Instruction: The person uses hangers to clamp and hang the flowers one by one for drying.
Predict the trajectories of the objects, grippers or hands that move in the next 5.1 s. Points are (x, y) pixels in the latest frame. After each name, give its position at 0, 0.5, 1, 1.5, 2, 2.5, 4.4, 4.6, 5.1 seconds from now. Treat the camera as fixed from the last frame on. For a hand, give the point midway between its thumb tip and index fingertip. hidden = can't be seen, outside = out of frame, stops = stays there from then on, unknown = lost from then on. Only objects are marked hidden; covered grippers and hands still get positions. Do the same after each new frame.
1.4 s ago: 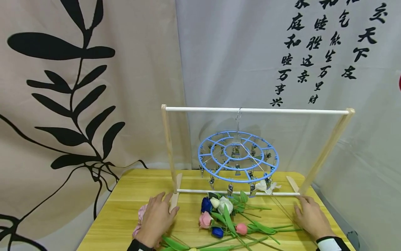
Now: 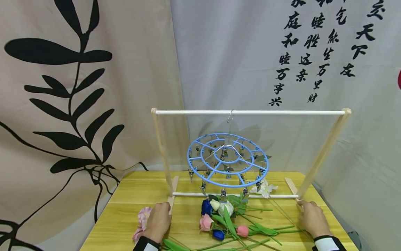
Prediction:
wooden rack with white rails: (251, 112) (246, 113) (244, 115) (244, 116) (243, 117) stops
round blue clip hanger: (227, 156) (228, 158) (221, 160) stops
green flower stem with leaves: (211, 246) (211, 246) (211, 246) (211, 246) (211, 246) (211, 246) (204, 250) (206, 247) (210, 226)
left hand: (167, 215) (164, 216) (161, 217) (160, 220) (159, 222) (159, 222) outside (184, 250) (194, 231)
right hand: (299, 209) (297, 211) (296, 214) (296, 216) (296, 218) (296, 219) (236, 241) (236, 238) (229, 228)

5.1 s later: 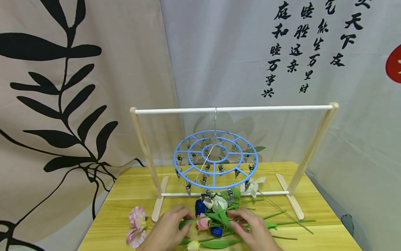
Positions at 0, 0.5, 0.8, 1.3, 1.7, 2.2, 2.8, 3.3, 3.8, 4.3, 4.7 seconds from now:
green flower stem with leaves: (207, 217) (218, 210) (217, 210) (219, 207) (219, 203) (222, 200) stops
left hand: (191, 223) (201, 216) (204, 215) (209, 206) (208, 198) (213, 196) (215, 196) (214, 195) (211, 194) (204, 192) (205, 192)
right hand: (225, 219) (221, 210) (222, 208) (226, 207) (226, 203) (228, 199) stops

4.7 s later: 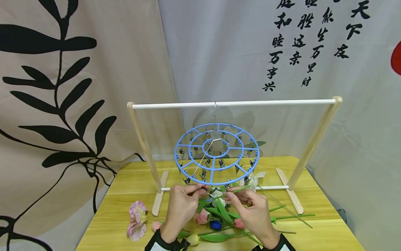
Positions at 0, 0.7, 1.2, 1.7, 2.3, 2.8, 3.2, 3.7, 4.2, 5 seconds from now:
green flower stem with leaves: (222, 195) (221, 194) (222, 195) (221, 196) (204, 193) (191, 194) (184, 188) (181, 175) stops
coral pink tulip: (240, 223) (240, 223) (240, 223) (240, 223) (240, 223) (240, 223) (240, 223) (240, 223) (248, 220) (241, 211)
left hand: (204, 188) (205, 188) (208, 189) (206, 188) (196, 183) (188, 180) (181, 176) (176, 188) (186, 200) (215, 210)
right hand: (226, 193) (225, 193) (225, 192) (224, 195) (227, 203) (230, 209) (236, 212) (244, 220) (245, 223) (234, 214)

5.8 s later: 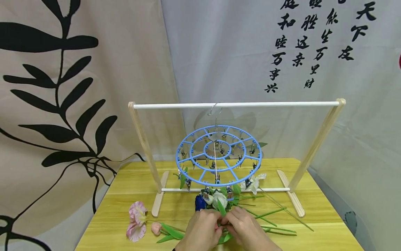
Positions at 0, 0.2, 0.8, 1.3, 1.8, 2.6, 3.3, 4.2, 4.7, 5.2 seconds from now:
coral pink tulip: (235, 221) (235, 221) (229, 213) (229, 211) (228, 210) (222, 214) (218, 211) (214, 204) stops
left hand: (219, 226) (218, 227) (209, 218) (207, 216) (205, 214) (192, 189) (197, 186) (202, 190) stops
right hand: (221, 225) (220, 225) (232, 222) (243, 206) (247, 206) (238, 208) (226, 205) (220, 198) (217, 198) (214, 200)

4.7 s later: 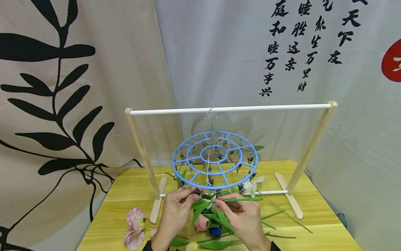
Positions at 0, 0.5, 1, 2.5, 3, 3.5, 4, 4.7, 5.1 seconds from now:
coral pink tulip: (210, 203) (208, 204) (209, 202) (209, 201) (204, 201) (195, 201) (189, 202) (185, 198) (188, 199)
left hand: (198, 190) (200, 191) (204, 193) (204, 194) (201, 194) (197, 192) (189, 188) (181, 187) (181, 199)
right hand: (214, 201) (212, 203) (212, 202) (212, 202) (213, 204) (218, 212) (223, 218) (232, 221) (234, 232)

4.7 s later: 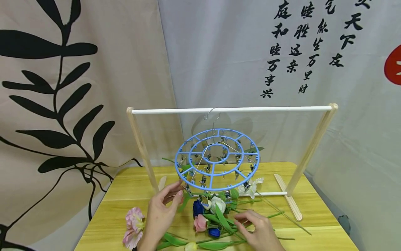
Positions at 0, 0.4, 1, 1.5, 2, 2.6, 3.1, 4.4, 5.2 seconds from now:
cream white tulip: (222, 219) (222, 219) (222, 219) (221, 221) (222, 220) (226, 218) (221, 213) (220, 214) (216, 213)
left hand: (180, 187) (181, 199) (199, 219) (203, 222) (215, 221) (218, 218) (214, 216) (203, 209) (204, 194)
right hand: (231, 221) (233, 233) (234, 238) (235, 233) (233, 223) (230, 219) (230, 218) (236, 208) (229, 206)

